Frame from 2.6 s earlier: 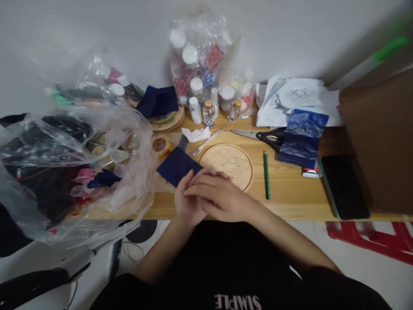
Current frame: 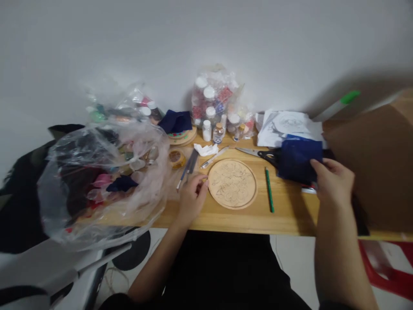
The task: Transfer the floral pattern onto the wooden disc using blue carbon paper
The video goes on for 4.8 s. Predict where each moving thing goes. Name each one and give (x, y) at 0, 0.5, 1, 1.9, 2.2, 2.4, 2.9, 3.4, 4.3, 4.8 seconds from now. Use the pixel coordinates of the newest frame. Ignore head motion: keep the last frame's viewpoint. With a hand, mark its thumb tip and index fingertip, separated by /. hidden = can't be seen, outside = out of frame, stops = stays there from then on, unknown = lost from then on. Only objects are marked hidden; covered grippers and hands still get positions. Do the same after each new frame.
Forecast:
small folded blue carbon paper: (300, 160) (230, 187) (201, 163) (178, 120) stops
long creased blue carbon paper: (298, 139) (298, 139) (298, 139) (298, 139) (298, 158) (299, 155) (288, 165) (274, 172) (264, 168) (294, 98)
left hand: (208, 181)/(210, 178) (209, 183)/(211, 177) (212, 184)/(210, 178) (206, 184)/(211, 180) (207, 184)/(210, 181) (211, 182)/(212, 179) (266, 154)/(272, 169) (260, 164)/(264, 176) (248, 173)/(251, 169) (279, 123)/(245, 76)
right hand: (310, 162)/(317, 162) (234, 186)/(236, 181) (206, 156)/(209, 162) (234, 144)/(231, 144) (310, 158)/(316, 149) (316, 154)/(322, 142) (319, 158)/(314, 148) (300, 170)/(312, 161) (280, 173)/(276, 177) (345, 76)/(323, 104)

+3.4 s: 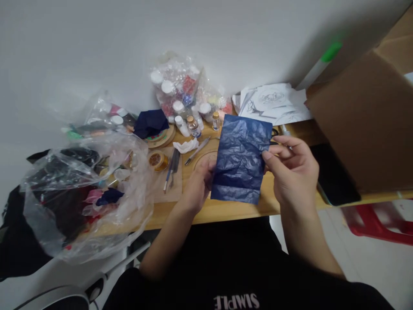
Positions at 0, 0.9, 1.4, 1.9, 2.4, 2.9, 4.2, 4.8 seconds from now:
long creased blue carbon paper: (241, 159) (232, 156) (220, 73) (213, 47) (203, 49) (198, 65) (198, 125) (182, 127)
black-handled scissors: (274, 135) (274, 135) hidden hidden hidden hidden (245, 138) (270, 151)
left hand: (217, 156)/(231, 165) (214, 166)/(220, 160) (196, 115)/(153, 67) (188, 118)/(178, 48) (189, 115)/(176, 51) (182, 102)/(180, 67) (185, 121)/(187, 113) (180, 122)/(174, 113)
right hand: (263, 152)/(275, 140) (245, 159)/(244, 163) (254, 40)/(250, 79) (270, 33)/(268, 28) (241, 75)/(231, 53) (231, 92)/(224, 64) (267, 141)/(259, 135) (294, 165)/(290, 162)

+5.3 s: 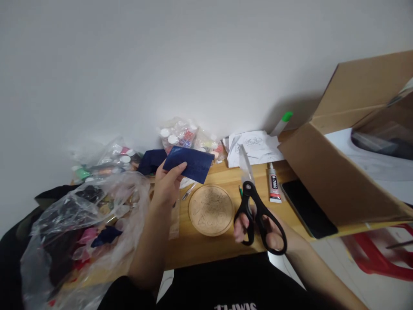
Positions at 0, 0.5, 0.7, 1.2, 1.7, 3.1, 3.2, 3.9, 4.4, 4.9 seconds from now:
long creased blue carbon paper: (189, 164) (204, 155) (210, 157) (213, 161) (212, 165) (230, 161) (231, 160) (229, 163) (220, 165) (215, 166)
black-handled scissors: (250, 193) (250, 206) (252, 203) (248, 202) (247, 200) (266, 187) (266, 186) (262, 192) (249, 196) (248, 198)
left hand: (186, 162)/(181, 155) (191, 165)/(190, 149) (198, 171)/(198, 157) (205, 174)/(202, 167) (205, 175)/(206, 163) (208, 171)/(205, 161) (208, 167)/(206, 160) (221, 178)/(215, 185) (217, 174)/(215, 165) (216, 176)/(214, 171)
right hand: (276, 250)/(246, 228) (280, 239)/(252, 236) (286, 241)/(257, 234) (274, 239)/(257, 233) (274, 241)/(258, 232) (284, 222)/(259, 211) (284, 222)/(259, 210) (275, 221)/(257, 215) (266, 227)/(257, 222) (267, 230)/(258, 225)

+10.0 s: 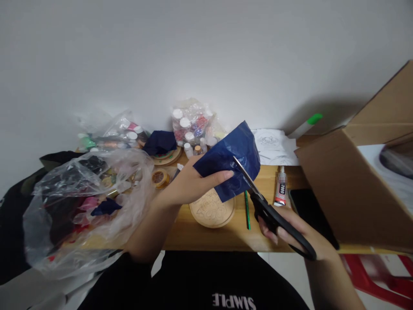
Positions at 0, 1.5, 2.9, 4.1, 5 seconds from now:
long creased blue carbon paper: (229, 159) (232, 162) (236, 169) (231, 171) (234, 170)
left hand: (234, 172)/(231, 170) (236, 174)/(233, 172) (235, 173)/(232, 174) (235, 175)/(229, 180) (237, 177)/(231, 179)

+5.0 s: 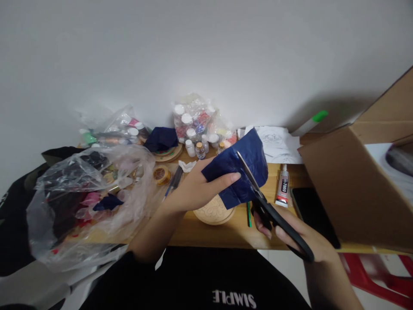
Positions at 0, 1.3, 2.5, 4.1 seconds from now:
long creased blue carbon paper: (237, 167) (241, 168) (236, 170) (240, 178)
left hand: (240, 175)/(234, 176) (241, 176)/(241, 173) (241, 178)/(242, 178) (238, 167)/(240, 171)

